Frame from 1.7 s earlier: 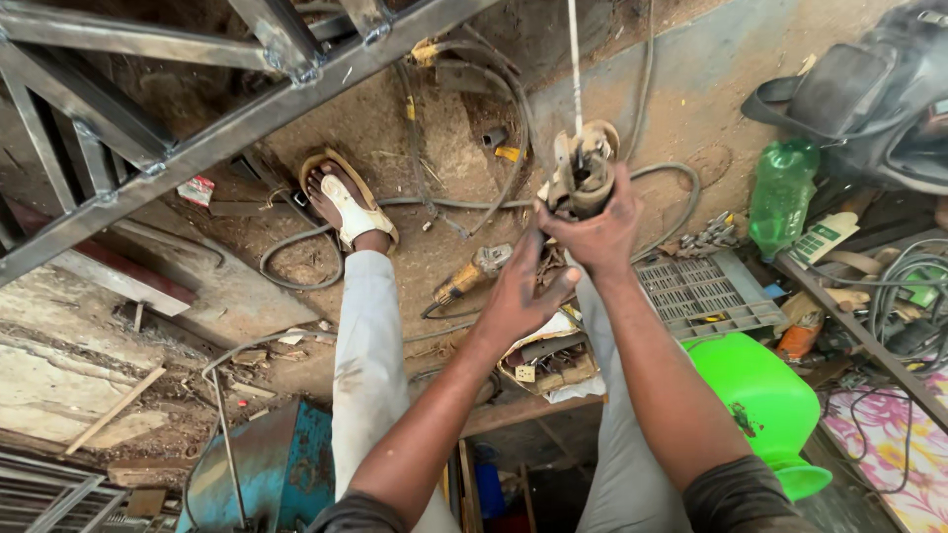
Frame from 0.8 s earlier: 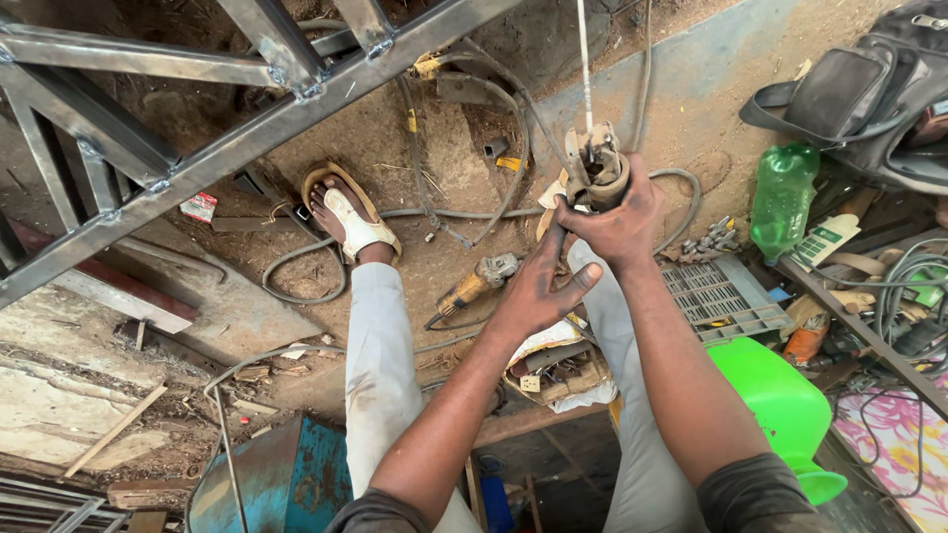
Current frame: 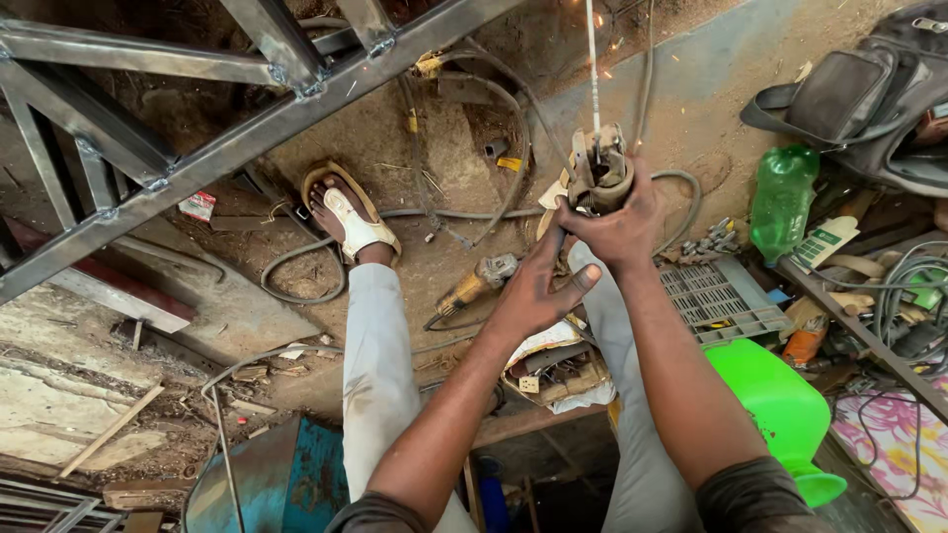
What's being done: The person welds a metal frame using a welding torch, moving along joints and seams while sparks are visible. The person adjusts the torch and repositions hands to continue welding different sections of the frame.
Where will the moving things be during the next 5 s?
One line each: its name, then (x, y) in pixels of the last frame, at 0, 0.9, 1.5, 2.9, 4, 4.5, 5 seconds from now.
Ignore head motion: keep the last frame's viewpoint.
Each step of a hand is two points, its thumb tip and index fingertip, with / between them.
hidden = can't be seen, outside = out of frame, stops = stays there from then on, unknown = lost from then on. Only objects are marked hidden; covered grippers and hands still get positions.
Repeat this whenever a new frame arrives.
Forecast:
welding electrode holder with rod: (601, 170) (601, 169) (599, 169) (624, 170) (399, 89) stops
left hand: (600, 272)/(557, 200) (601, 269)/(559, 197) (601, 268)/(556, 197) (590, 296)/(550, 209) (437, 200)/(355, 156) (437, 200)/(363, 151) (449, 203)/(359, 155)
right hand: (557, 200)/(603, 169) (557, 197)/(603, 167) (556, 198)/(599, 168) (554, 203)/(609, 154) (357, 139)/(395, 84) (363, 131)/(397, 82) (364, 135)/(398, 80)

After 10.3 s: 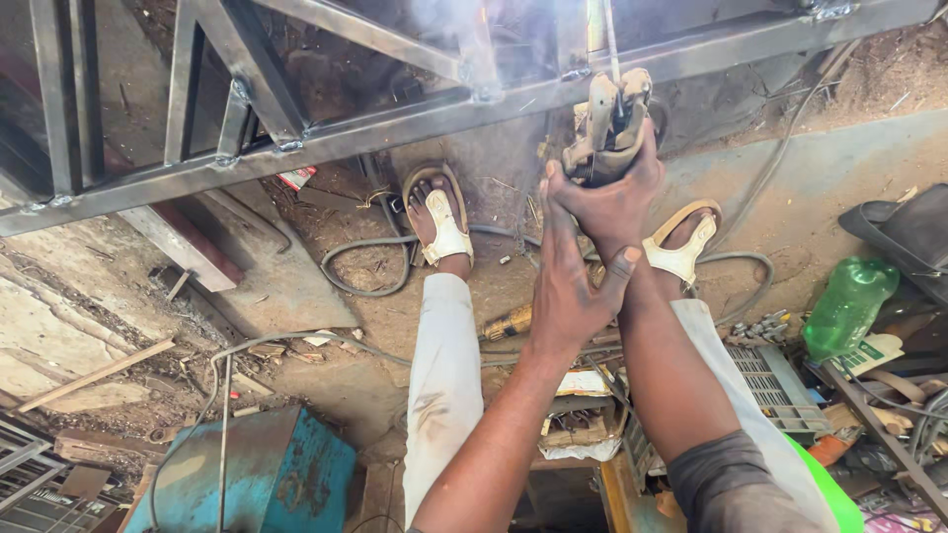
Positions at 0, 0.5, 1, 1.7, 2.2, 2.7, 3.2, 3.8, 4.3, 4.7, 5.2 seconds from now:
welding electrode holder with rod: (612, 129) (609, 131) (608, 132) (617, 137) (609, 130) (613, 131) (614, 136) (611, 130) (712, 193) (690, 226) (811, 226)
left hand: (638, 252)/(550, 179) (635, 248)/(550, 176) (636, 248)/(549, 180) (637, 247)/(554, 184) (635, 248)/(548, 180) (637, 248)/(551, 179) (633, 249)/(551, 178) (640, 249)/(556, 182) (660, 279)/(616, 208) (655, 324)/(617, 242) (833, 364)/(751, 242)
right hand: (553, 167)/(612, 121) (551, 168)/(613, 121) (550, 167)/(625, 114) (553, 165)/(627, 110) (552, 166)/(607, 126) (554, 166)/(630, 115) (551, 163)/(615, 115) (557, 167)/(615, 125) (629, 212)/(705, 186) (618, 252)/(687, 219) (711, 268)/(782, 214)

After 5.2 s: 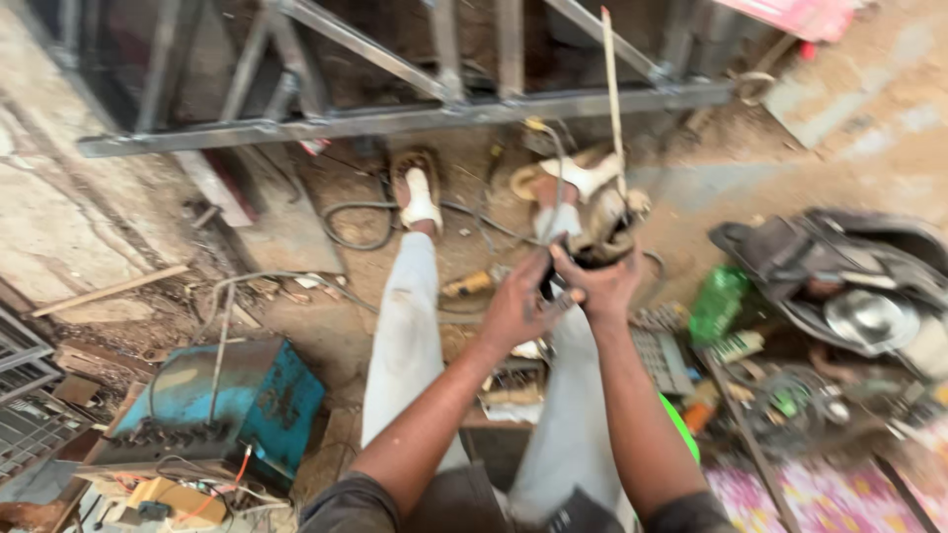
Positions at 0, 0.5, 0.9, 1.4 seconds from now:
welding electrode holder with rod: (607, 228) (659, 4) outside outside
left hand: (583, 294)/(560, 232) (626, 134)/(587, 71) (592, 22)/outside (575, 2)/outside
right hand: (553, 247)/(598, 220) (577, 67)/(660, 1) outside outside

